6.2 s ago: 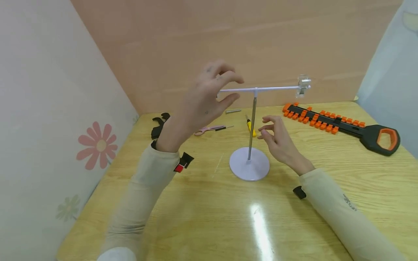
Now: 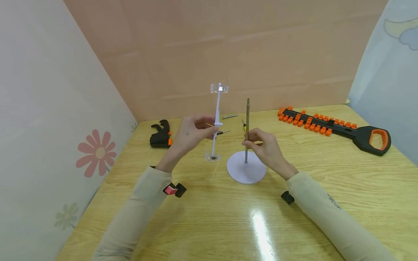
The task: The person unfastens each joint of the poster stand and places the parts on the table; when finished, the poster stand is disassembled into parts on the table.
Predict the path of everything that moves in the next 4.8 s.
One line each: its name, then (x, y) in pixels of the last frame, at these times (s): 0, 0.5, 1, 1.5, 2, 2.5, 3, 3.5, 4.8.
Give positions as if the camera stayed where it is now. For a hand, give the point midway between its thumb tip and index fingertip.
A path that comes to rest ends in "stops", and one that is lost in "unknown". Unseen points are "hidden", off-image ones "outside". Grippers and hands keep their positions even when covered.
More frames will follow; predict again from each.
white crossbar with clear clips: (217, 123) (213, 128) (212, 130) (210, 134) (206, 140) (207, 148) (207, 155) (205, 159) (206, 171)
left hand: (221, 125) (218, 130) (215, 130) (213, 132) (210, 140) (211, 147) (212, 154) (209, 159) (211, 172)

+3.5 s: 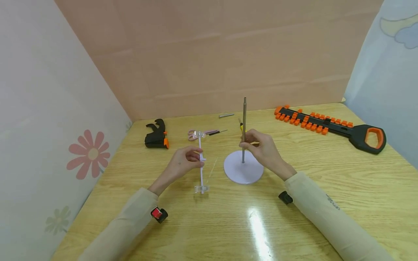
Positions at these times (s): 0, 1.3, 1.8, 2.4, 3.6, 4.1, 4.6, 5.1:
white crossbar with clear clips: (202, 159) (203, 171) stops
left hand: (206, 159) (208, 173) (209, 174) (209, 174) (243, 168) stops

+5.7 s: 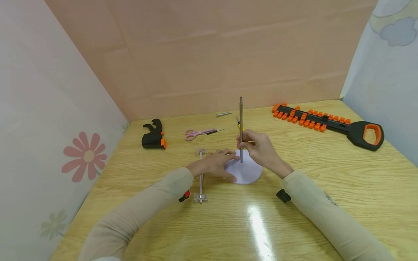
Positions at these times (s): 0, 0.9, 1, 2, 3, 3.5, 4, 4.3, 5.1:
metal pole: (241, 130) (249, 118) (249, 120) (246, 124) (254, 135) (257, 142) (265, 143) (269, 144) (277, 159)
right hand: (242, 144) (245, 135) (246, 134) (248, 128) (254, 143) (258, 146) (266, 147) (269, 148) (279, 162)

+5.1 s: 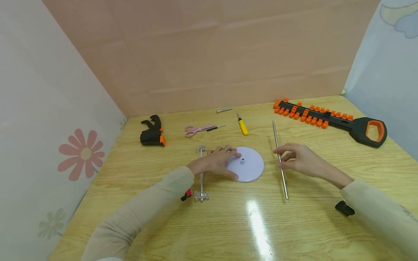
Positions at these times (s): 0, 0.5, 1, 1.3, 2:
metal pole: (280, 157) (283, 164) stops

